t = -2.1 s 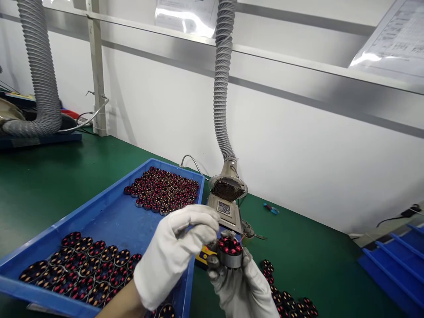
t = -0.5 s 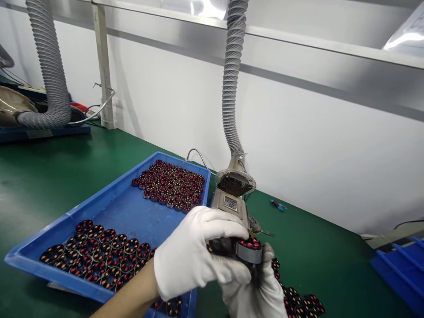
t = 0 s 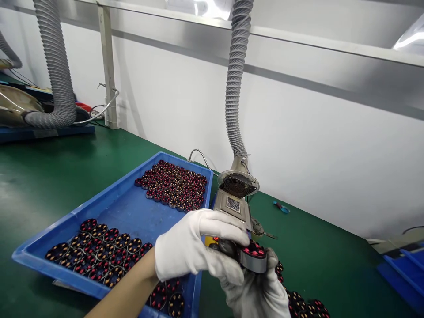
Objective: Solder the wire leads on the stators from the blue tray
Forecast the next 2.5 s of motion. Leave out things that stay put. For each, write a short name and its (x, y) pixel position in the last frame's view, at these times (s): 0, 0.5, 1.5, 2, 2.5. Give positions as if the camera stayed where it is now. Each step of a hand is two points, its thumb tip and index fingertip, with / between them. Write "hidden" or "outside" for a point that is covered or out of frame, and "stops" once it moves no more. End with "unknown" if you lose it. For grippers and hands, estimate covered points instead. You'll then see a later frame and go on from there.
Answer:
stator with red windings: (254, 257) (246, 243) (240, 247) (242, 249) (242, 250)
left hand: (247, 278)/(254, 245) (227, 239)/(238, 230) (223, 239)/(235, 228) (223, 237)/(231, 221) (216, 244)/(231, 231)
right hand: (272, 255)/(260, 242) (261, 250)/(254, 229) (258, 247)/(238, 232) (261, 251)/(238, 233) (259, 255)/(239, 234)

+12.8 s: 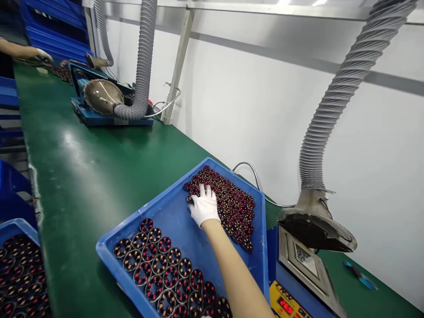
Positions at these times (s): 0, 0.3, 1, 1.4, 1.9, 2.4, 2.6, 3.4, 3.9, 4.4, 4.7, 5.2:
right hand: (189, 206)/(190, 198) (258, 251)/(254, 236) outside unknown

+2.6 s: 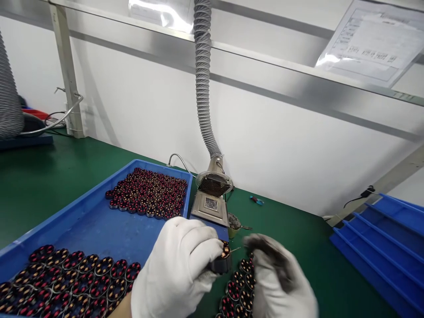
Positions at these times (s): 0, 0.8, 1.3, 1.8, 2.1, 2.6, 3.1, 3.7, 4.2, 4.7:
stator with copper windings: (221, 257) (218, 257) (211, 253) (216, 251) (219, 249) (210, 256) (214, 257) (219, 243) (221, 253) (210, 256)
left hand: (217, 253)/(223, 250) (210, 271)/(223, 238) (206, 242)/(211, 234) (207, 260)/(217, 251) (197, 253)/(210, 229) (195, 233)/(200, 236) (189, 239)/(190, 233) (196, 248)/(205, 228) (207, 241)/(208, 220) (206, 241)/(209, 221)
right hand: (251, 253)/(255, 243) (233, 250)/(221, 240) (219, 256)/(210, 235) (212, 247)/(207, 232) (233, 245)/(219, 238) (225, 249)/(208, 240) (229, 254)/(212, 237) (211, 251)/(228, 236) (203, 255)/(229, 259) unknown

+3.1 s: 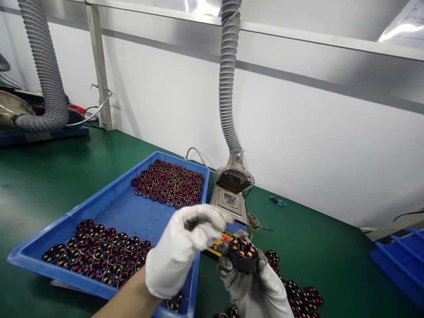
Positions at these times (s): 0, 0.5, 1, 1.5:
stator with copper windings: (243, 254) (247, 241) (251, 252) (240, 253)
left hand: (218, 233)/(221, 227) (225, 243)/(237, 225) (237, 237)/(236, 216) (235, 237)/(237, 217)
right hand: (262, 255)/(240, 234) (237, 248)/(255, 236) (229, 250)/(261, 260) unknown

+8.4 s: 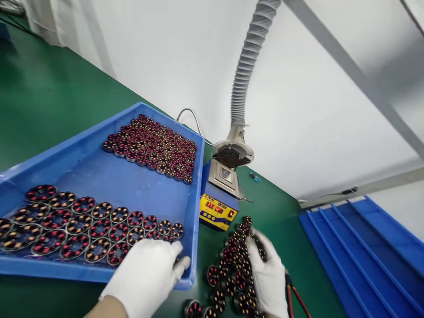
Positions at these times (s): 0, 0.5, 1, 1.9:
left hand: (180, 253)/(177, 257) (185, 258)/(177, 261) (61, 210)/(73, 201) (57, 212)/(59, 195)

